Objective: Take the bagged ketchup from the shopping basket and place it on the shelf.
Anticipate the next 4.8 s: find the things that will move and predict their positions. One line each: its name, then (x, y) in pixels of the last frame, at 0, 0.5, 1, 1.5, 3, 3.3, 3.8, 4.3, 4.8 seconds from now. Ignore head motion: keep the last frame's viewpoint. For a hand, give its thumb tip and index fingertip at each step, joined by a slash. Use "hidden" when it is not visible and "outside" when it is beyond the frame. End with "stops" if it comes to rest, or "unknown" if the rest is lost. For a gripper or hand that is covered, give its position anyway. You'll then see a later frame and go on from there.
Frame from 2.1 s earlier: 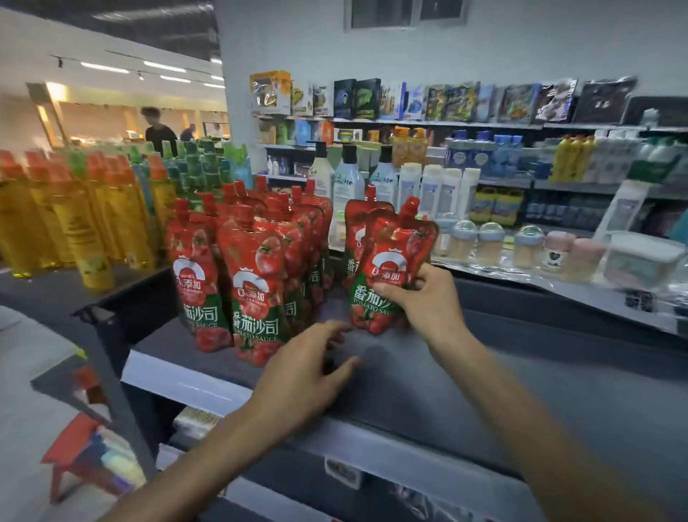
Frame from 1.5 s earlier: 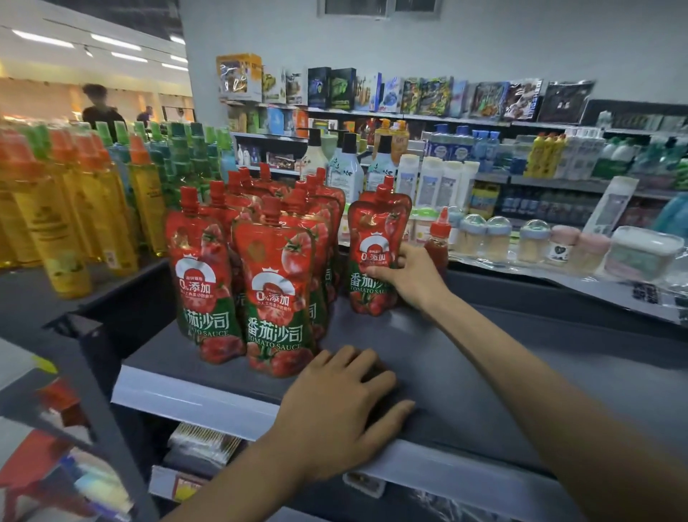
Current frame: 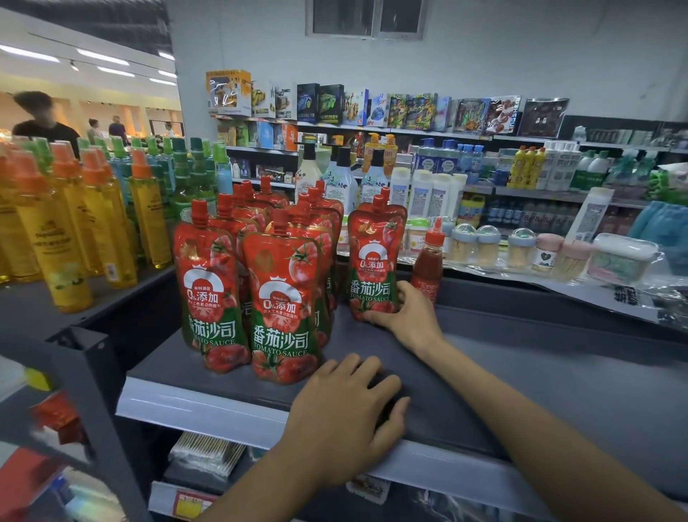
red and green ketchup pouch: (374, 262) (374, 262) (371, 263) (367, 261) (442, 276) (432, 304) (429, 296) (418, 276) (389, 261)
left hand: (403, 397)/(387, 396) (402, 395)/(385, 396) (401, 395)/(385, 397) (401, 396)/(388, 397) (433, 337)/(432, 330) (452, 354)/(445, 339) (438, 328)/(441, 334) (421, 342)/(397, 325) (399, 379)/(383, 390)
right hand: (359, 316)/(381, 294) (366, 317)/(384, 296) (368, 318)/(387, 297) (368, 321)/(391, 301) (443, 262)/(433, 268) (421, 291)/(423, 276) (424, 287)/(417, 271) (418, 276)/(417, 253) (387, 259)/(400, 240)

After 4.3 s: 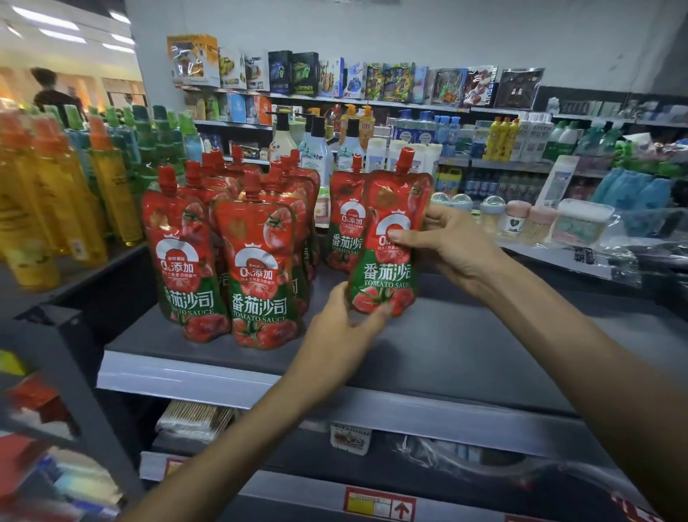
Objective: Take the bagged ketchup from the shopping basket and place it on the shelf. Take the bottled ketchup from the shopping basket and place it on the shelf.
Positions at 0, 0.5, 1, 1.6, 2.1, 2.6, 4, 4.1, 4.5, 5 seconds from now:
red and green ketchup pouch: (390, 239) (364, 228) (360, 231) (355, 229) (351, 231) (348, 229) (431, 309) (431, 309) hidden hidden
left hand: (394, 301)/(372, 288) (375, 338)/(360, 349) (369, 338)/(357, 353) (367, 338)/(356, 356) (367, 338)/(355, 356) (366, 340)/(355, 357) (556, 483)/(563, 468) outside outside outside
right hand: (391, 240)/(390, 219) (362, 227)/(375, 208) (356, 239)/(366, 220) (344, 279)/(362, 251) (342, 280)/(359, 258) (339, 284)/(360, 261) outside outside unknown

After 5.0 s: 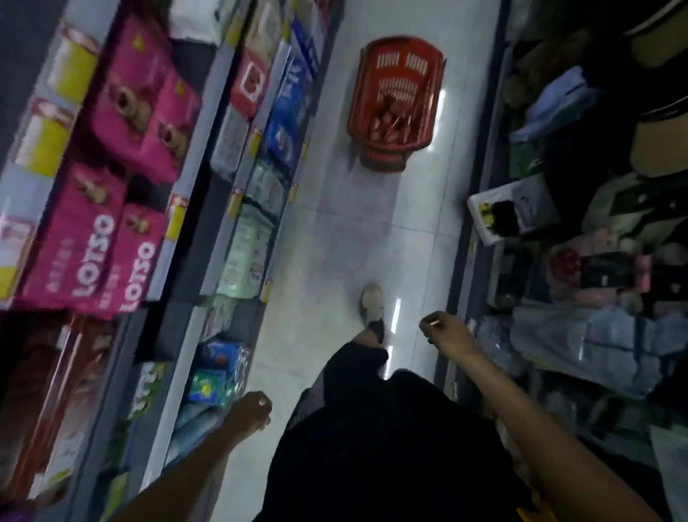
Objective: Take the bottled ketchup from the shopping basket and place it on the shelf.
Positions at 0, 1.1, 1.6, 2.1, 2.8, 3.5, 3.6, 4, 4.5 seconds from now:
red ketchup squeeze bottle: hidden hidden (385, 131) (386, 148) (383, 99) (370, 114) (371, 111) (380, 31) outside
red ketchup squeeze bottle: hidden hidden (392, 142) (392, 142) (392, 142) (386, 149) (388, 142) (410, 58) outside
left hand: (264, 410)/(266, 414) (317, 131)/(318, 134) (365, 89)/(355, 86) (363, 98)/(352, 89) (386, 82)/(385, 95) (377, 105)/(377, 110) (378, 102)/(378, 108) (395, 11)/(393, 29) outside
right hand: (418, 327)/(420, 330) (421, 45)/(419, 51) (391, 132)/(391, 131) (390, 151)/(380, 145) (398, 92)/(399, 94) (389, 152)/(387, 141) (391, 145)/(388, 135) (402, 61)/(414, 53) outside

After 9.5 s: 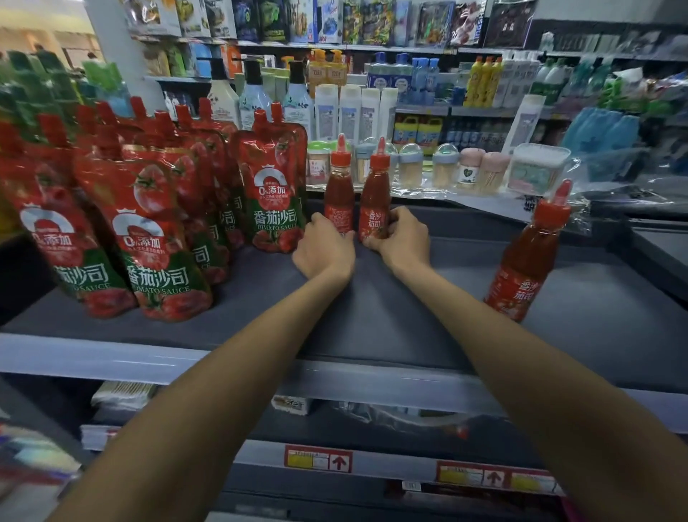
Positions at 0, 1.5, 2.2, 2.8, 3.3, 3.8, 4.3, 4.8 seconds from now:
red ketchup squeeze bottle: (526, 264) (526, 264) (526, 264) (508, 256) (427, 230) (415, 211) (408, 202) (405, 202)
left hand: (348, 229)/(324, 229) (344, 228)/(331, 230) (482, 303)/(464, 263) (508, 307)/(504, 264) (414, 272)/(418, 237) (355, 237)/(331, 224) (353, 233)/(331, 218) (348, 228)/(330, 219)
right hand: (363, 239)/(383, 226) (361, 239)/(378, 223) (514, 306)/(517, 291) (489, 320)/(504, 277) (402, 283)/(421, 253) (398, 250)/(412, 228) (391, 239)/(414, 222) (389, 239)/(409, 222)

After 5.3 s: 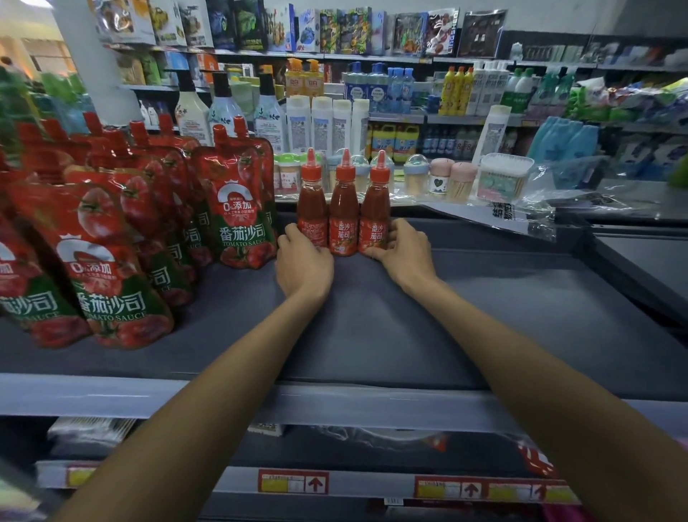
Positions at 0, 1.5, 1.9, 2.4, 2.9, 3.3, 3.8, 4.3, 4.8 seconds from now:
red ketchup squeeze bottle: (375, 213) (404, 227) hidden hidden hidden hidden hidden hidden hidden
left hand: (318, 244)/(302, 236) (461, 314)/(470, 305) outside outside outside outside outside outside outside
right hand: (360, 250)/(379, 232) (527, 342)/(535, 314) outside outside outside outside outside outside outside

